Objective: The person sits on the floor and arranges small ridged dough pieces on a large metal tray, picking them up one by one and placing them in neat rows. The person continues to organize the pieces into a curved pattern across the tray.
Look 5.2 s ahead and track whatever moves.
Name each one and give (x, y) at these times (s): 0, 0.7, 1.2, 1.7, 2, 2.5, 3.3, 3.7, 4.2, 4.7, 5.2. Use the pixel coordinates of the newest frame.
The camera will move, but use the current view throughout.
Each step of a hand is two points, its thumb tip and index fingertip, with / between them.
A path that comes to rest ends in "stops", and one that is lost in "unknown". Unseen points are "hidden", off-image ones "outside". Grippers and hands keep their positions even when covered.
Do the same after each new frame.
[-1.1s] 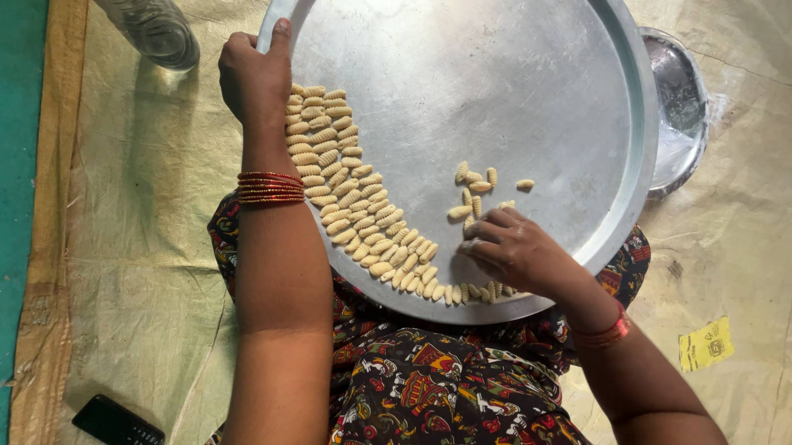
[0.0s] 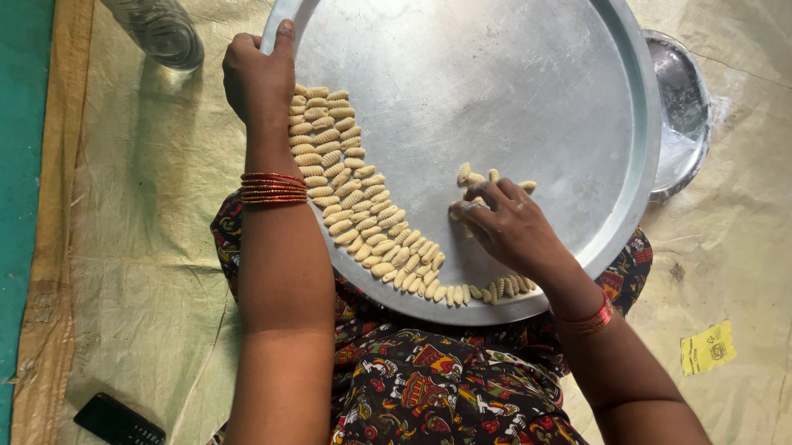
ridged dough piece: (457, 214) (444, 276) stops
ridged dough piece: (469, 230) (469, 230) (468, 229) (450, 262) (447, 266) stops
ridged dough piece: hidden (488, 231) hidden hidden hidden (486, 233) (456, 277) stops
ridged dough piece: hidden (508, 237) (508, 237) (508, 237) (508, 237) (508, 237) (508, 237) (502, 236) (458, 261) stops
right hand: (462, 224)/(457, 211) (459, 290)/(442, 281) (477, 238)/(470, 230) (459, 277)/(450, 265) (458, 267)/(449, 260) (486, 237)/(479, 228) (470, 297)/(466, 290) (507, 239)/(494, 231) (468, 274)/(455, 261) (469, 264)/(456, 257) (478, 220)/(477, 202)

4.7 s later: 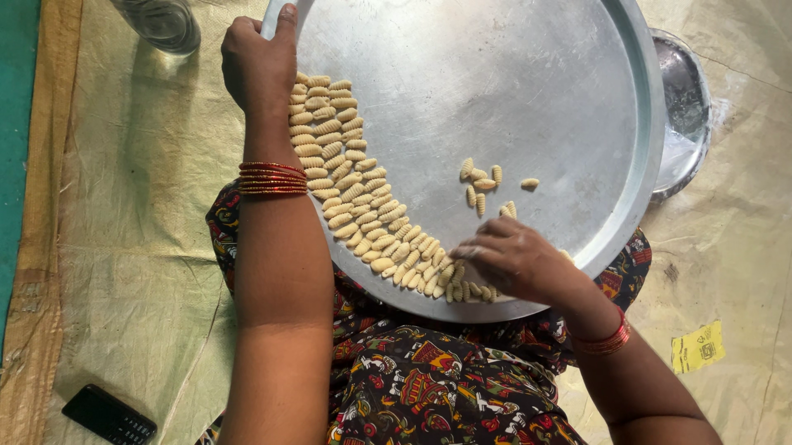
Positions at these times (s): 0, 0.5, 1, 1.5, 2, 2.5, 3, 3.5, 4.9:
ridged dough piece: (480, 204) (476, 202) (463, 273) stops
ridged dough piece: (471, 195) (471, 195) (471, 195) (471, 195) (472, 245) (468, 260) stops
ridged dough piece: (485, 184) (485, 184) (485, 184) (485, 184) (485, 184) (485, 184) (480, 193) hidden (479, 275)
right hand: (469, 259)/(456, 252) (478, 215)/(478, 197) (473, 285)/(462, 275) (469, 217)/(472, 201) (476, 248)/(470, 237) (473, 267)/(462, 255) (474, 197)/(472, 180) (483, 249)/(481, 246) (509, 216)/(514, 202)

